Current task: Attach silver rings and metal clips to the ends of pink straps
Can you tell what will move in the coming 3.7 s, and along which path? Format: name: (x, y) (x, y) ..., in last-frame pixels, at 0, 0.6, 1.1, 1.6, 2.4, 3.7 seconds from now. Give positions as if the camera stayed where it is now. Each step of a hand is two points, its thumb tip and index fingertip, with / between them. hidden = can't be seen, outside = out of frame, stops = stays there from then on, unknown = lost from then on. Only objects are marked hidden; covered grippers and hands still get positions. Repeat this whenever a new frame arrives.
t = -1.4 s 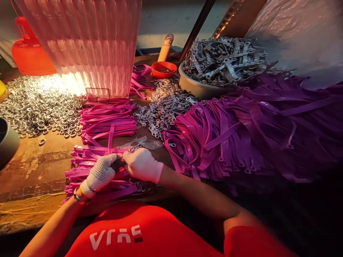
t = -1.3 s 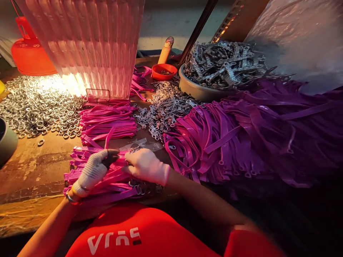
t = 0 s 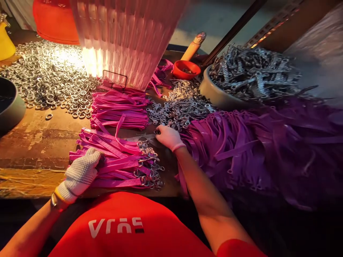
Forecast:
pink strap: hidden hidden hidden hidden (130, 112) (127, 139)
metal clip: (157, 131) (144, 139) (128, 145) (146, 133) (143, 132) (130, 155)
silver ring: hidden hidden (125, 144) (143, 137) (140, 133) (128, 155)
left hand: (93, 165)/(103, 157) (111, 156)/(106, 148) (128, 145)/(125, 139) (148, 122)/(150, 122) (137, 122)/(134, 128) (128, 156)/(126, 162)
right hand: (158, 134)/(157, 130) (146, 139)/(142, 137) (128, 149)/(129, 153) (149, 132)/(144, 137) (144, 133)/(138, 128) (130, 158)/(133, 155)

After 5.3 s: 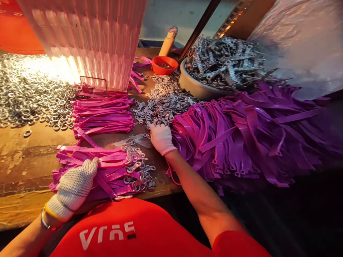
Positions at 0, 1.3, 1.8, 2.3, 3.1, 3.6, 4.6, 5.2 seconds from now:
pink strap: hidden hidden hidden (124, 106) (122, 135) (103, 145) (103, 163) hidden
metal clip: (152, 127) (109, 164) (121, 149) (120, 152) (127, 142) (116, 157) (130, 170) hidden
silver ring: hidden hidden (119, 148) (116, 152) (125, 144) hidden hidden hidden
left hand: (87, 175)/(94, 163) (107, 169)/(104, 154) (116, 148)/(118, 145) (128, 118)/(127, 117) (126, 133)/(123, 138) unknown
right hand: (153, 131)/(152, 129) (112, 166)/(104, 157) (118, 155)/(122, 161) (117, 156)/(121, 161) (129, 146)/(122, 141) (120, 159)/(116, 155) (125, 175)/(135, 171) (149, 136)/(148, 137)

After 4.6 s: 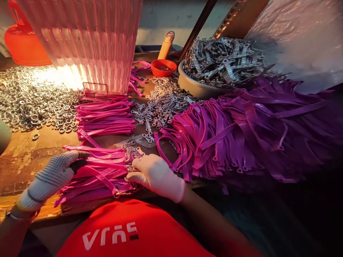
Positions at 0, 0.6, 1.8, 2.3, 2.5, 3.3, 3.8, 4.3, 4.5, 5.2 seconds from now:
pink strap: hidden hidden hidden hidden hidden (99, 139) (106, 153) (108, 153) (103, 161) hidden
metal clip: hidden (147, 139) (139, 138) (137, 141) (135, 141) (117, 153) (116, 158) (118, 163) (125, 167) hidden
left hand: (87, 164)/(88, 160) (103, 162)/(106, 156) (138, 128)/(139, 128) (137, 125)/(137, 123) (132, 128)/(135, 125) (115, 153)/(107, 165) (112, 162)/(114, 167) (110, 166)/(110, 170) (94, 160)/(93, 158) (102, 165)/(99, 149)
right hand: (126, 173)/(136, 170) (150, 137)/(149, 138) (139, 138)/(136, 145) (138, 141)/(132, 139) (138, 142)/(133, 137) (121, 157)/(117, 154) (117, 162)/(113, 151) (116, 169)/(121, 165) (118, 171)/(126, 167) (134, 142)/(130, 140)

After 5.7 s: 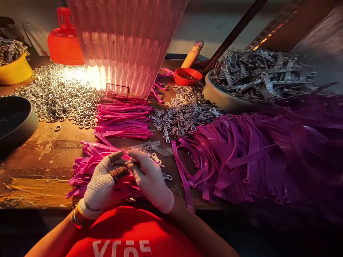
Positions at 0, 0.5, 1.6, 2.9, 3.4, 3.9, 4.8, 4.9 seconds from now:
metal clip: (130, 162) (129, 161) (146, 147) (131, 165) (150, 168) hidden hidden hidden
silver ring: (125, 163) (126, 161) (143, 148) hidden hidden hidden hidden hidden
left hand: (128, 167)/(123, 154) (129, 160)/(126, 150) (149, 117)/(146, 121) (125, 165)/(127, 169) (99, 152)/(98, 154) unknown
right hand: (131, 165)/(125, 155) (131, 162)/(131, 166) (148, 150)/(143, 143) (131, 167)/(136, 165) (147, 170)/(152, 169) (163, 131)/(164, 128) (163, 125)/(162, 126) (189, 105)/(186, 112)

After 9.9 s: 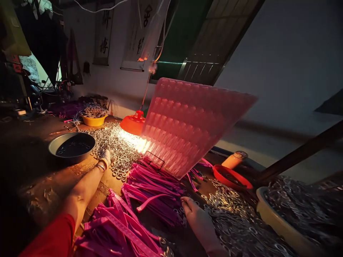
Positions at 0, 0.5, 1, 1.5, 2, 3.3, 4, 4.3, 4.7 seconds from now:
pink strap: (151, 199) (151, 199) (151, 199) (151, 199) (151, 199) (151, 199) (157, 193) (167, 191) (140, 209)
metal clip: hidden hidden (112, 169) (106, 167) (114, 170) (142, 221) (160, 229) (157, 232) (157, 231)
silver ring: hidden hidden hidden (104, 172) hidden (139, 220) (157, 227) (153, 229) (154, 228)
right hand: (183, 202)/(180, 199) (138, 189)/(135, 184) (113, 171)/(111, 166) (107, 165)/(108, 164) (116, 172)/(115, 170) (143, 221)/(140, 223) (161, 231)/(158, 231) (156, 233)/(155, 236) (157, 234)/(155, 234)

